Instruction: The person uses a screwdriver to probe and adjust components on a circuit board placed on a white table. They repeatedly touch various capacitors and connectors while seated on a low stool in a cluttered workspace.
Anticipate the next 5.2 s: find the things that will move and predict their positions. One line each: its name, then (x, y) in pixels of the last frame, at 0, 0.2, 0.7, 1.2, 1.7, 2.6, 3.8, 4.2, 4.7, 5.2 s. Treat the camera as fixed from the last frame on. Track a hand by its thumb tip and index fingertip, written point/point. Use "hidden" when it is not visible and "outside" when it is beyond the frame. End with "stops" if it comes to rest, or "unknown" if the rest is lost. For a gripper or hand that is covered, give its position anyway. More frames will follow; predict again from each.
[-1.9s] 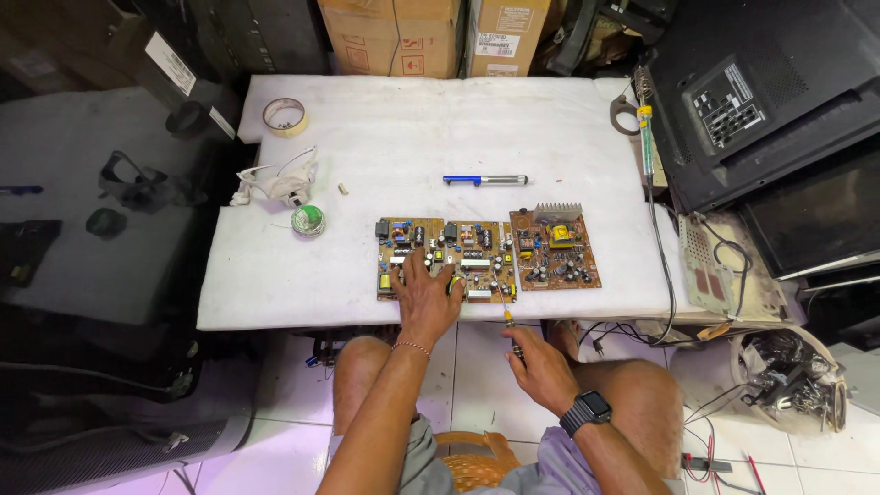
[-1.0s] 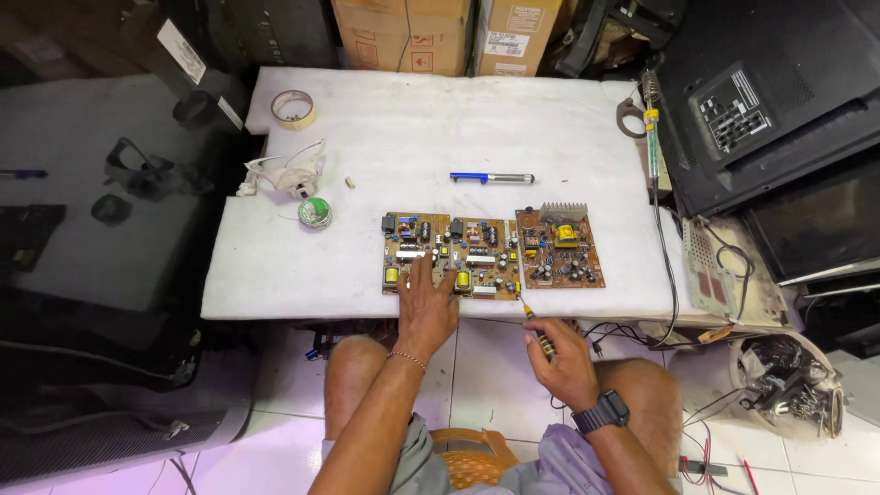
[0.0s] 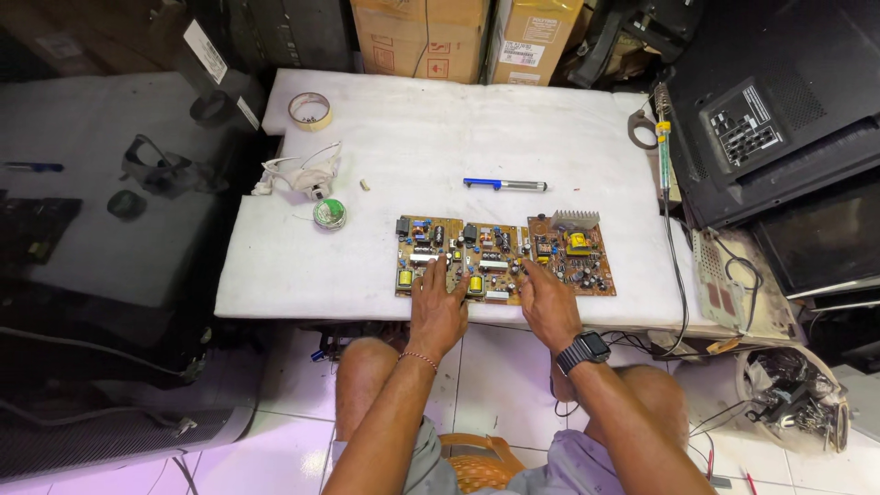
yellow and black screwdriver: (524, 271) (524, 271) (533, 302) (528, 322) (542, 314) (540, 309) (535, 312) (534, 317) (547, 321) (547, 321)
left hand: (464, 305)/(468, 280) (464, 305)/(467, 279) (463, 304)/(467, 279) (462, 305)/(466, 278) (465, 304)/(463, 282) (431, 302)/(422, 269) (408, 273)/(402, 263) (424, 288)/(408, 267) (441, 304)/(423, 270) (440, 304)/(423, 271)
right hand: (529, 280)/(521, 262) (529, 278)/(521, 261) (538, 318)/(531, 293) (531, 358)/(526, 321) (539, 342)/(532, 320) (521, 350)/(529, 309) (526, 346)/(525, 323) (530, 342)/(527, 322) (552, 337)/(552, 325) (552, 336)/(549, 325)

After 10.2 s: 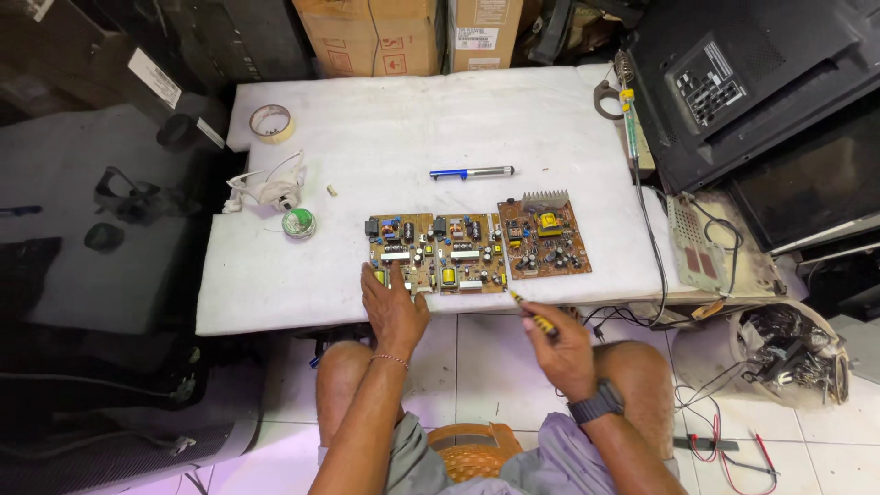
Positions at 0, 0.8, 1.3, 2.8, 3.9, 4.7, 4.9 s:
yellow and black screwdriver: (521, 301) (512, 295) (513, 307) (507, 311) stops
left hand: (417, 297)/(395, 265) (462, 306)/(467, 277) (441, 296)/(444, 275) (397, 284)/(382, 259) (389, 280)/(375, 263) (400, 276)/(399, 273) (399, 275)/(398, 272)
right hand: (525, 322)/(519, 308) (522, 320)/(511, 300) (522, 326)/(514, 307) (511, 343)/(509, 309) stops

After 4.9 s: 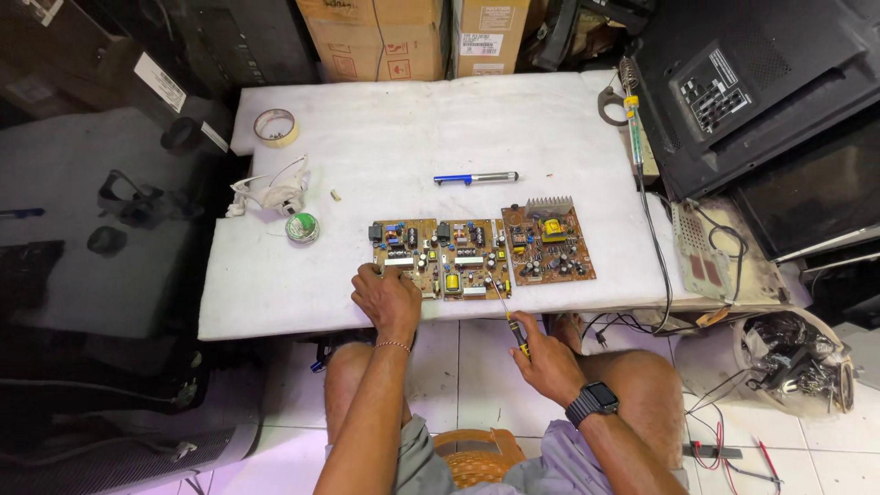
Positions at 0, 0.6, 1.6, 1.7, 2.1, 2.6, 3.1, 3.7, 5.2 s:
left hand: (402, 282)/(401, 279) (457, 286)/(448, 268) (450, 315)/(456, 288) (439, 311)/(441, 283) (418, 308)/(417, 285) stops
right hand: (514, 353)/(513, 317) (516, 349)/(514, 316) (522, 335)/(512, 321) (517, 335)/(504, 321) (516, 325)/(503, 308) stops

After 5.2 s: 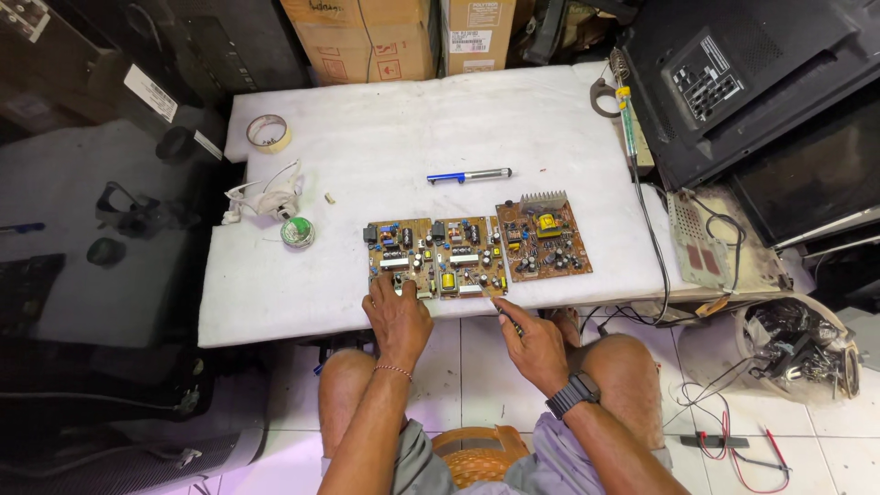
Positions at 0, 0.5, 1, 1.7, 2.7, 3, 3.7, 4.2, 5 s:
yellow and black screwdriver: (499, 308) (500, 308) (498, 307) (494, 302) (480, 262) (450, 257) (433, 256) (443, 262) (495, 287)
left hand: (417, 306)/(412, 291) (417, 306)/(412, 291) (418, 306)/(412, 291) (417, 305)/(415, 292) (447, 301)/(441, 272) (442, 298)/(439, 283) (441, 298)/(436, 286) (441, 296)/(439, 283) (431, 295)/(430, 286)
right hand: (508, 318)/(494, 302) (510, 317)/(497, 301) (509, 318)/(496, 301) (503, 315)/(492, 299) (487, 281)/(482, 251) (458, 275)/(463, 262) (443, 264)/(442, 253) (449, 267)/(445, 257) (504, 285)/(499, 275)

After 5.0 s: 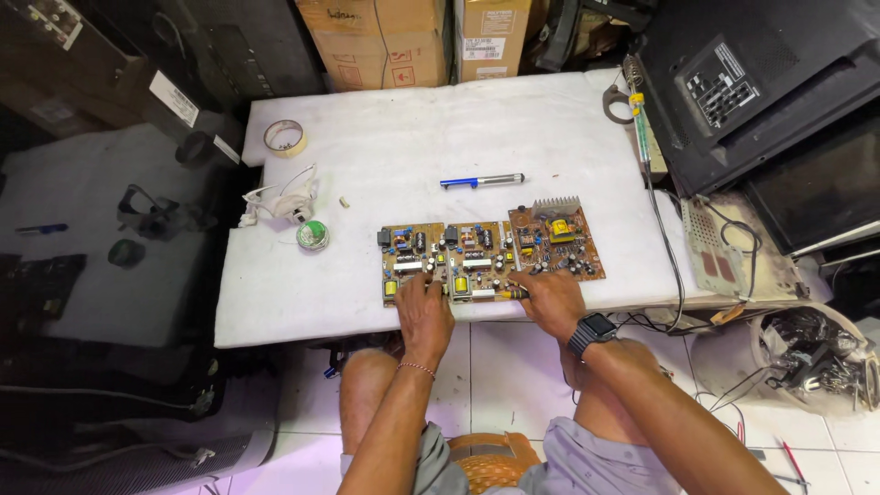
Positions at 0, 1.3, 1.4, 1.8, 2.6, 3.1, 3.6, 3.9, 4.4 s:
yellow and black screwdriver: (506, 293) (516, 298) (517, 298) (521, 299) stops
left hand: (443, 300)/(442, 291) (462, 288)/(460, 273) (465, 292)/(463, 273) (466, 292)/(461, 274) (387, 276)/(387, 267) (390, 273)/(389, 272) (385, 262)/(387, 252) stops
right hand: (516, 291)/(511, 280) (519, 295)/(517, 283) (520, 296)/(516, 283) (525, 297)/(517, 282) (530, 298)/(518, 282) stops

